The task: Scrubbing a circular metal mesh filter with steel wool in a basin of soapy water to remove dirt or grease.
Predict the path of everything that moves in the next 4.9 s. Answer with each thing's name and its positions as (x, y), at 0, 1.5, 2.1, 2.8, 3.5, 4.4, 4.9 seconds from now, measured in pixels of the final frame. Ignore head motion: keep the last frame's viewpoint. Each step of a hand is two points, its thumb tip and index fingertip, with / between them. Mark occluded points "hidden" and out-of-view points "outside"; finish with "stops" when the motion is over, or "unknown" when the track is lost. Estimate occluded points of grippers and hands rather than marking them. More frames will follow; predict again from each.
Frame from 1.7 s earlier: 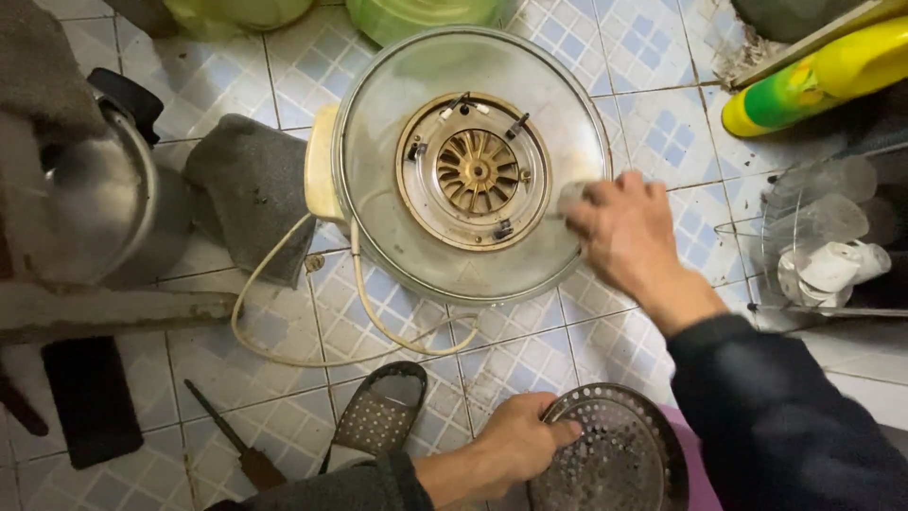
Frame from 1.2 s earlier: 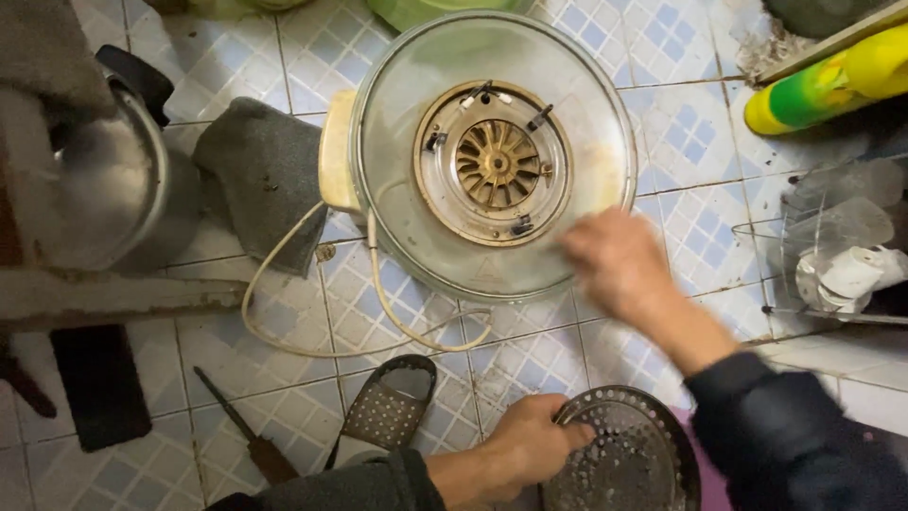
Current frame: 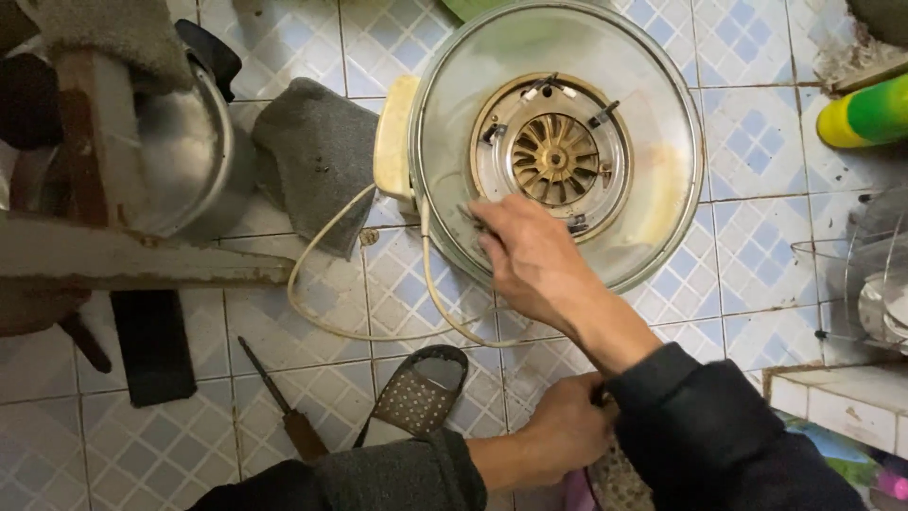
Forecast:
round perforated metal filter: (613, 476) (646, 460) (655, 430) (699, 458) (714, 468) (734, 473) (761, 508)
gray cleaning rag: (478, 221) (548, 260) (716, 359) (655, 430) (740, 421) (768, 425) (786, 449)
left hand: (620, 408)/(625, 411) (622, 416)/(623, 418) (617, 377)/(615, 397) (648, 393)/(648, 427) (686, 400)/(676, 423) (713, 431)/(707, 450) (741, 473)/(738, 487)
right hand: (485, 244)/(472, 215) (562, 281)/(543, 264) (731, 332)/(731, 308) (651, 456)/(650, 429) (740, 438)/(747, 416) (764, 442)/(789, 434) (798, 460)/(792, 446)

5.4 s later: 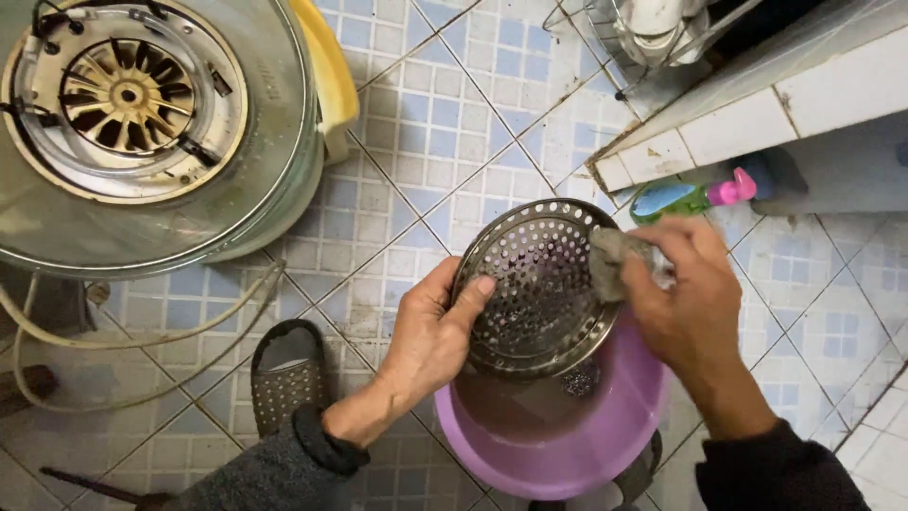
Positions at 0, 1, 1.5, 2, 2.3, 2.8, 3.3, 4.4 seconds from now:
round perforated metal filter: (539, 288) (590, 329) (596, 306) (582, 314) (581, 304) (532, 296) (534, 303) (530, 312)
gray cleaning rag: (614, 261) (638, 300) (628, 331) (605, 299) (564, 316) (657, 328) (658, 322) (634, 310)
left hand: (490, 280)/(498, 290) (555, 299)/(564, 298) (561, 264)/(578, 272) (548, 267)/(544, 261) (539, 267)/(555, 267) (486, 255)/(499, 258) (487, 261)/(498, 263) (487, 270)/(497, 273)
right hand: (625, 261)/(623, 246) (649, 297)/(640, 281) (651, 330)/(655, 307) (598, 322)/(595, 297) (589, 336)/(590, 320) (648, 320)/(678, 304) (641, 332)/(672, 296) (641, 329)/(662, 310)

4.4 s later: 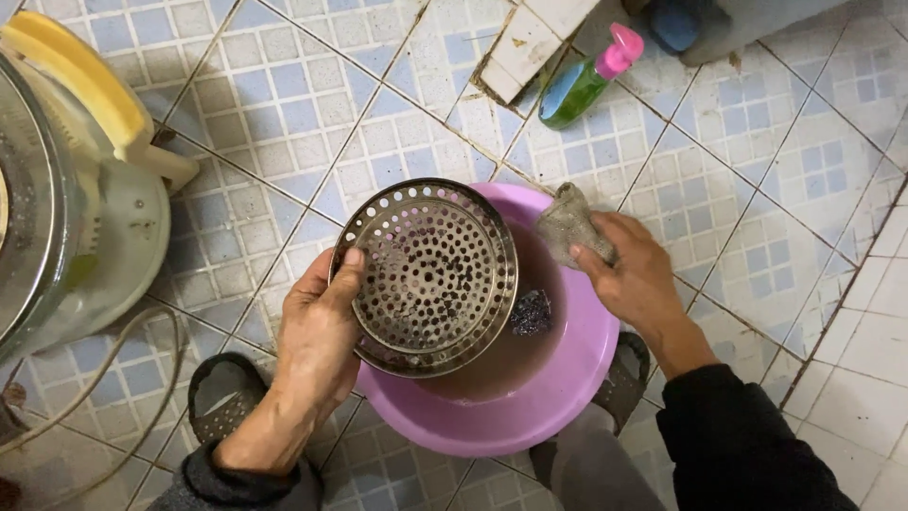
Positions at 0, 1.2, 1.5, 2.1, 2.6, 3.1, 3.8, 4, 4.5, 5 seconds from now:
round perforated metal filter: (424, 277) (426, 287) (423, 286) (445, 280) (427, 255) (431, 239) (368, 322) (358, 345) (599, 468) (625, 506)
gray cleaning rag: (572, 227) (636, 205) (596, 174) (596, 174) (596, 174) (596, 174) (596, 174) hidden hidden hidden
steel wool scrubber: (531, 312) (531, 312) (531, 312) (534, 309) (556, 346) (531, 329) (553, 309) (670, 344) outside outside
left hand: (356, 249)/(374, 247) (363, 262)/(377, 252) (361, 260)/(371, 254) (372, 255)/(388, 256) (337, 230)/(359, 225) (230, 173)/(294, 164) (74, 366)/(189, 262) (194, 403)/(230, 305) (454, 499)/(458, 405) outside/(457, 409)
right hand: (574, 247)/(593, 220) (640, 199)/(646, 203) (617, 226)/(617, 224) (519, 336)/(531, 289) (559, 372)/(553, 300) (491, 363)/(516, 303) (566, 299)/(578, 269) (688, 320)/(671, 269) outside outside

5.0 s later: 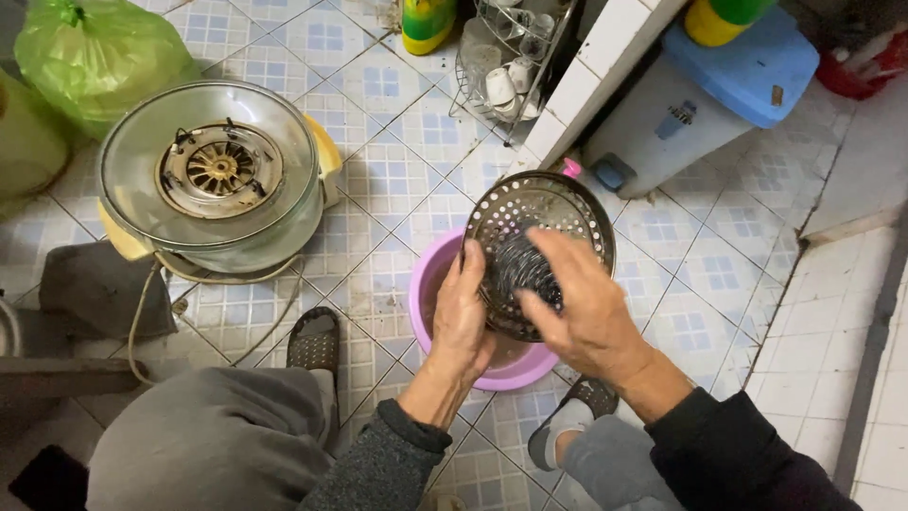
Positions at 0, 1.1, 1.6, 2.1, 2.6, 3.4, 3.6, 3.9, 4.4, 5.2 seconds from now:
round perforated metal filter: (538, 255) (552, 271) (553, 275) (561, 257) (576, 269) (556, 273) (558, 278) (570, 292) (574, 288) (579, 297)
steel wool scrubber: (524, 273) (550, 246) (540, 252) (549, 228) (553, 229) (558, 223) (569, 254) (537, 269) (524, 267) (562, 239)
left hand: (468, 245)/(481, 236) (501, 244)/(526, 262) (505, 245)/(522, 259) (514, 230)/(523, 236) (525, 242)/(544, 256) (508, 245)/(522, 254) (500, 241)/(507, 233) (523, 297)/(531, 281) (541, 310)/(540, 285) (541, 319)/(544, 297)
right hand: (526, 280)/(532, 232) (530, 252)/(533, 253) (528, 253)/(532, 254) (535, 251)/(543, 227) (536, 241)/(540, 238) (553, 234)/(563, 219) (561, 296)/(562, 220) (549, 280)/(540, 251) (532, 269)/(542, 252) (543, 268)/(558, 255)

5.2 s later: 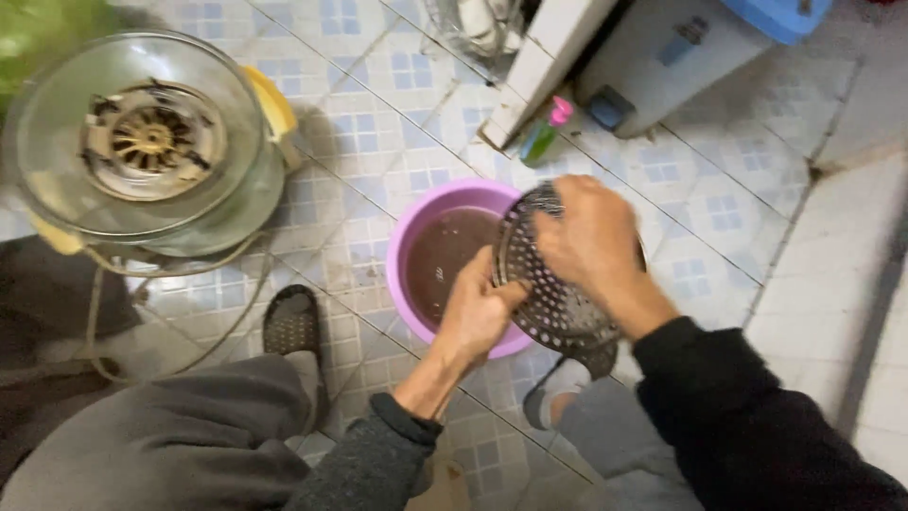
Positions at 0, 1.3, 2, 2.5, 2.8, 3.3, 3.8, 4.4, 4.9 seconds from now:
round perforated metal filter: (567, 270) (562, 259) (556, 276) (558, 269) (528, 234) (554, 240) (572, 262) (567, 273) (561, 273)
steel wool scrubber: (546, 203) (496, 240) (536, 208) (507, 233) (589, 174) (610, 216) (511, 256) (517, 259) (512, 267)
left hand: (526, 297)/(528, 272) (524, 275)/(520, 257) (524, 287)/(514, 273) (525, 293)/(517, 281) (504, 261)/(490, 243) (516, 272)/(508, 252) (542, 303)/(536, 276) (522, 297)/(522, 280) (520, 293)/(520, 275)
right hand: (527, 236)/(544, 219) (494, 248)/(503, 229) (516, 227)/(525, 213) (507, 253)/(518, 238) (566, 179)/(589, 173) (583, 209)/(588, 203) (522, 258)/(524, 237) (517, 264)/(524, 252) (511, 261)/(519, 243)

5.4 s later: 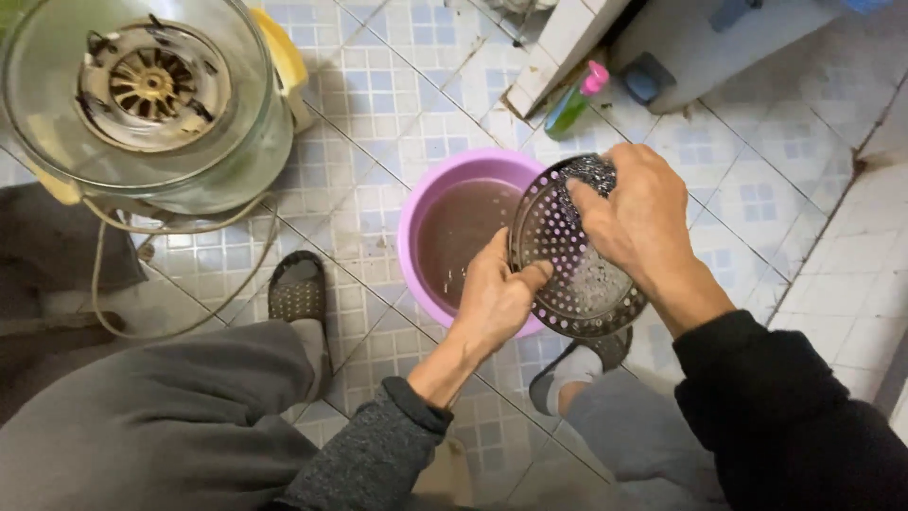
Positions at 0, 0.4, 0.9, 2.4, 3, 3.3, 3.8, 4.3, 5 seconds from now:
round perforated metal filter: (580, 248) (574, 248) (544, 255) (525, 248) (530, 248) (525, 254) (533, 266) (533, 257) (532, 256)
steel wool scrubber: (589, 179) (541, 218) (535, 204) (546, 207) (495, 225) (496, 226) (500, 240) (546, 208) (520, 213)
left hand: (544, 265)/(543, 248) (533, 270)/(533, 250) (515, 272)/(513, 260) (503, 268)/(497, 253) (499, 265)/(500, 251) (495, 265)/(500, 248) (495, 271)/(496, 258) (508, 267)/(499, 257) (502, 282)/(503, 265)
right hand: (569, 193)/(599, 170) (521, 233)/(535, 199) (523, 210)/(527, 194) (538, 206)/(544, 193) (496, 223)/(492, 211) (494, 230)/(491, 218) (494, 231)/(495, 217) (538, 204)/(536, 190) (505, 220)/(509, 212)

